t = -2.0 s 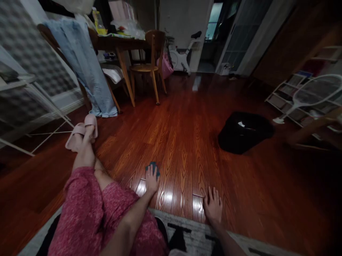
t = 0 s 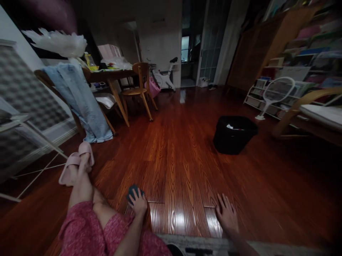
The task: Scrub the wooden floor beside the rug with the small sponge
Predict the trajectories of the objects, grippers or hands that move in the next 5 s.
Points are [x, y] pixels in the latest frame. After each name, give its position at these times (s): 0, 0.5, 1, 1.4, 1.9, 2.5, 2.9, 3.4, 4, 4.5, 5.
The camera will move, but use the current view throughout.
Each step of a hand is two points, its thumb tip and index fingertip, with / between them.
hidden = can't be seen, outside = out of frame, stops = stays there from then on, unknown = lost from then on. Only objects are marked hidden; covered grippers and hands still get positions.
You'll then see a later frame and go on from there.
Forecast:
small dark teal sponge: [134, 194] [200, 216] [133, 197] [199, 220] [136, 194] [196, 215] [135, 195] [202, 221] [136, 193] [196, 209] [193, 208]
left hand: [143, 195]/[140, 188] [203, 232]/[206, 219] [145, 194]/[139, 189] [204, 239]/[204, 223] [147, 195]/[143, 189] [199, 236]/[202, 221] [148, 195]/[141, 190] [203, 242]/[207, 229] [146, 192]/[140, 188] [199, 233]/[203, 215] [161, 214]/[158, 198]

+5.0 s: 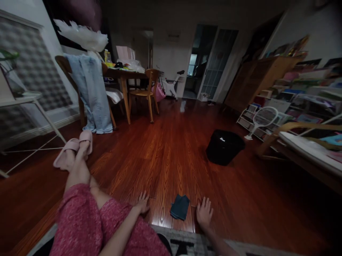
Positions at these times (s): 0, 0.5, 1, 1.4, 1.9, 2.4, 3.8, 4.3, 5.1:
small dark teal sponge: [180, 207] [198, 205] [205, 209] [172, 199] [202, 209] [166, 194] [217, 216] [167, 206] [166, 202]
left hand: [151, 208]/[150, 194] [154, 211]/[153, 200] [154, 211]/[153, 200] [152, 211]/[152, 201] [151, 213]/[152, 202] [151, 213]/[152, 203] stops
right hand: [198, 204]/[201, 195] [187, 209]/[186, 200] [195, 208]/[198, 201] [168, 207]/[166, 196] [194, 210]/[198, 205] [167, 203]/[163, 194] [207, 211]/[213, 206] [169, 216]/[165, 206] [164, 211]/[164, 201]

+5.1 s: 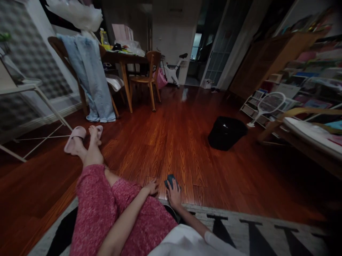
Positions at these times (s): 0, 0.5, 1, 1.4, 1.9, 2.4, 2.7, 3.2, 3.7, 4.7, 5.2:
small dark teal sponge: [171, 183] [219, 195] [172, 182] [192, 187] [201, 188] [205, 186] [238, 195] [238, 181] [203, 157] [241, 192] [204, 187]
left hand: [158, 192]/[159, 185] [158, 192]/[159, 182] [158, 192]/[159, 181] [158, 192]/[159, 181] [159, 192]/[159, 181] [158, 194]/[160, 183] [168, 201]/[170, 184] [190, 206]/[186, 184] [190, 206]/[186, 183] [192, 205]/[188, 183] [185, 202]/[185, 183]
right hand: [169, 190]/[169, 181] [213, 196]/[213, 189] [170, 190]/[169, 182] [193, 196]/[190, 188] [193, 189]/[197, 183] [204, 193]/[203, 185] [231, 194]/[235, 191] [231, 179]/[236, 178] [200, 159]/[202, 156] [233, 187]/[240, 188] [196, 188]/[200, 183]

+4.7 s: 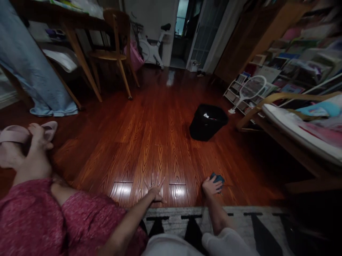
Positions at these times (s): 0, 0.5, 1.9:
small dark teal sponge: [216, 181] [181, 181] [167, 171]
left hand: [167, 204]/[165, 179] [160, 201]/[161, 180] [132, 200]/[134, 180]
right hand: [209, 177]/[216, 176] [174, 183]/[178, 177] [164, 179]/[165, 171]

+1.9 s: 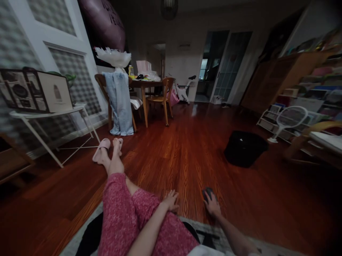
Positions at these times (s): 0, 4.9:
small dark teal sponge: [208, 194] [200, 204]
right hand: [205, 202]/[205, 194] [198, 211]/[197, 201]

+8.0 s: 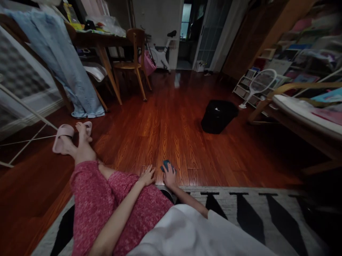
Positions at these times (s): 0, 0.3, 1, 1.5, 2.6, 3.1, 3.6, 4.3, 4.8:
small dark teal sponge: [166, 166] [182, 165] [160, 174] [203, 174] [214, 176] [161, 174] [215, 175] [175, 171] [200, 169]
right hand: [165, 173]/[164, 165] [184, 173]/[180, 166] [161, 180]/[158, 173] [201, 178]/[199, 172] [207, 175]/[210, 170] [164, 181]/[158, 175] [208, 175]/[211, 169] [177, 178]/[173, 172] [193, 168]/[197, 162]

